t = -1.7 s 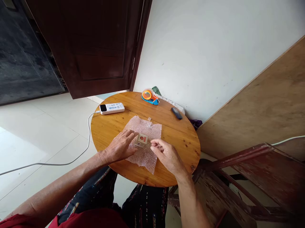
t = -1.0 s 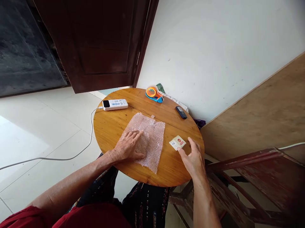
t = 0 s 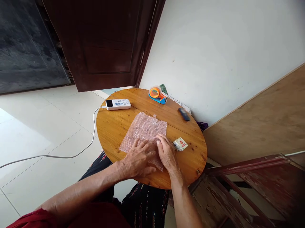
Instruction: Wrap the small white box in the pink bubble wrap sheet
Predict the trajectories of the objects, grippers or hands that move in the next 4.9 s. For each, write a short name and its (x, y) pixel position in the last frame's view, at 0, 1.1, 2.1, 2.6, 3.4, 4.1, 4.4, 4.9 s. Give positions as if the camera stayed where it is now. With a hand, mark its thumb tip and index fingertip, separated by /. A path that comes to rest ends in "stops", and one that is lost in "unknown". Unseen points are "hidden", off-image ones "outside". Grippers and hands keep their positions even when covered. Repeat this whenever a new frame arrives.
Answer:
small white box: (180, 144) (150, 139) (149, 140) (149, 140) (149, 140) (149, 139) (151, 140) (152, 140)
pink bubble wrap sheet: (145, 139) (147, 140) (147, 140) (147, 137) (148, 139) (149, 135) (149, 132) (149, 132)
left hand: (155, 170)/(156, 153) (139, 158)/(139, 155) (130, 159)/(135, 157) (131, 160)/(138, 154) (134, 151)/(137, 153) (140, 145)/(141, 146) (143, 142)/(143, 143) (142, 144)/(143, 145)
right hand: (159, 141)/(155, 136) (151, 145)/(152, 135) (154, 147)/(156, 132) (154, 160)/(149, 158) (151, 143)/(148, 135) (153, 155)/(154, 139) (157, 144)/(157, 149) (159, 138)/(157, 141)

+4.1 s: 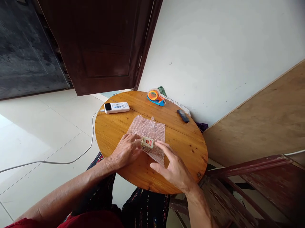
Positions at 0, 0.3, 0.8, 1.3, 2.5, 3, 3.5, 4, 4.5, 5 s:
left hand: (138, 149)/(139, 150) (141, 145)/(142, 146) (141, 148)/(142, 149) (137, 156)/(139, 158) (143, 144)/(143, 145) (143, 144)/(144, 144) (145, 144)/(147, 143) (142, 135)/(142, 136) (133, 139)/(137, 132) (128, 139)/(125, 138)
right hand: (152, 158)/(153, 142) (155, 147)/(155, 152) (157, 141)/(155, 144) (148, 147)/(145, 138) (154, 147)/(154, 149) (155, 145)/(156, 151) (160, 148)/(158, 146) (147, 151)/(144, 147) (147, 148)/(143, 147) (146, 146)/(144, 148)

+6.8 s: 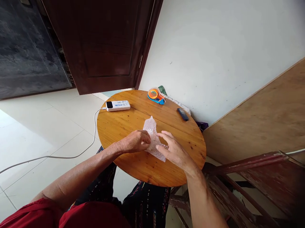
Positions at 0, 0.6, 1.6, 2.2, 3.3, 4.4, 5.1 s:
small white box: hidden (154, 147) hidden hidden hidden (150, 153) (150, 144)
pink bubble wrap sheet: (153, 139) (156, 139) (153, 134) (151, 130) (153, 132) (150, 152) (152, 139)
left hand: (147, 144)/(150, 148) (149, 146)/(151, 145) (153, 147)/(152, 147) (151, 144)/(149, 140) (150, 147)/(154, 140) (146, 154)/(154, 142) (150, 136)/(146, 138)
right hand: (159, 146)/(155, 138) (158, 144)/(161, 147) (156, 137)/(162, 131) (152, 148)/(153, 128) (151, 128)/(154, 128) (154, 154)/(150, 150) (153, 134)/(152, 133)

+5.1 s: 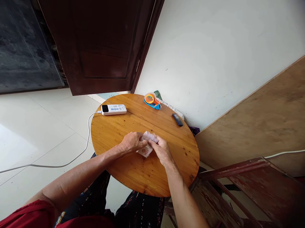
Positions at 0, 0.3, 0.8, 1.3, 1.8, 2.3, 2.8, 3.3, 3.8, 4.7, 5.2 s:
small white box: (145, 149) (146, 146) (148, 145) (148, 144) (146, 144) (147, 144) (147, 144) (148, 143) (146, 141) stops
left hand: (146, 141)/(142, 144) (147, 133)/(141, 139) (145, 144)/(146, 129) (146, 143)/(147, 128) (147, 141)/(149, 130) (146, 140)/(149, 131) (146, 140)/(150, 132) (146, 140)/(151, 132) (143, 130)/(143, 124) (137, 127)/(138, 125) (136, 128)/(138, 126)
right hand: (149, 140)/(148, 138) (151, 137)/(151, 132) (152, 133)/(155, 128) (152, 133)/(155, 127) (152, 137)/(151, 131) (151, 148)/(149, 137) (161, 150)/(161, 142) (153, 151)/(155, 138) (160, 149)/(161, 141) (158, 148)/(157, 143) (158, 147)/(156, 143)

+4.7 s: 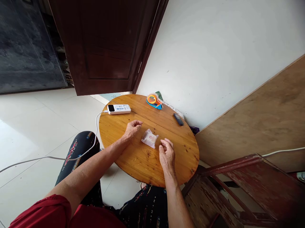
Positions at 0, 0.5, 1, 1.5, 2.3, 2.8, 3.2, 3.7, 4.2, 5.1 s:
small white box: (150, 138) (150, 138) (150, 138) (150, 138) (151, 139) (152, 139) (152, 141) (152, 139) (154, 139) (158, 137)
left hand: (141, 125)/(142, 124) (141, 126)/(142, 124) (141, 127)/(143, 125) (148, 135)/(150, 124) (149, 137)/(153, 128) (149, 140)/(152, 126) (152, 141)/(153, 123) (149, 136)/(153, 127) (148, 135)/(152, 128) (149, 139)/(158, 129)
right hand: (161, 145)/(160, 140) (161, 144)/(159, 140) (161, 145)/(159, 141) (160, 145)/(159, 141) (156, 141)/(154, 139) (162, 130)/(159, 131) (165, 120)/(164, 123) (164, 124)/(163, 126) (158, 129)/(154, 132) (158, 128)/(156, 134)

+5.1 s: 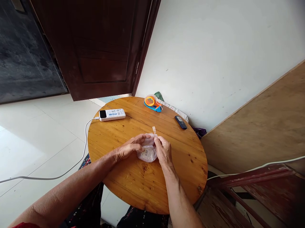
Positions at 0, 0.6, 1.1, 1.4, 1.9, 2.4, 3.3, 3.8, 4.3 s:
pink bubble wrap sheet: (148, 149) (148, 148) (149, 149) (145, 149) (147, 147) (151, 142) (145, 151) stops
left hand: (143, 150)/(153, 137) (139, 134)/(143, 128) (147, 140)/(140, 136) (140, 133)/(137, 137) (133, 137)/(133, 125) (142, 131)/(143, 122) (140, 189)/(138, 184) (151, 177)/(147, 182) (153, 175)/(155, 171)
right hand: (154, 136)/(153, 142) (155, 135)/(154, 138) (153, 138)/(151, 137) (157, 135)/(154, 136) (159, 139)/(159, 138) (166, 138)/(168, 134) (166, 141)/(170, 135) stops

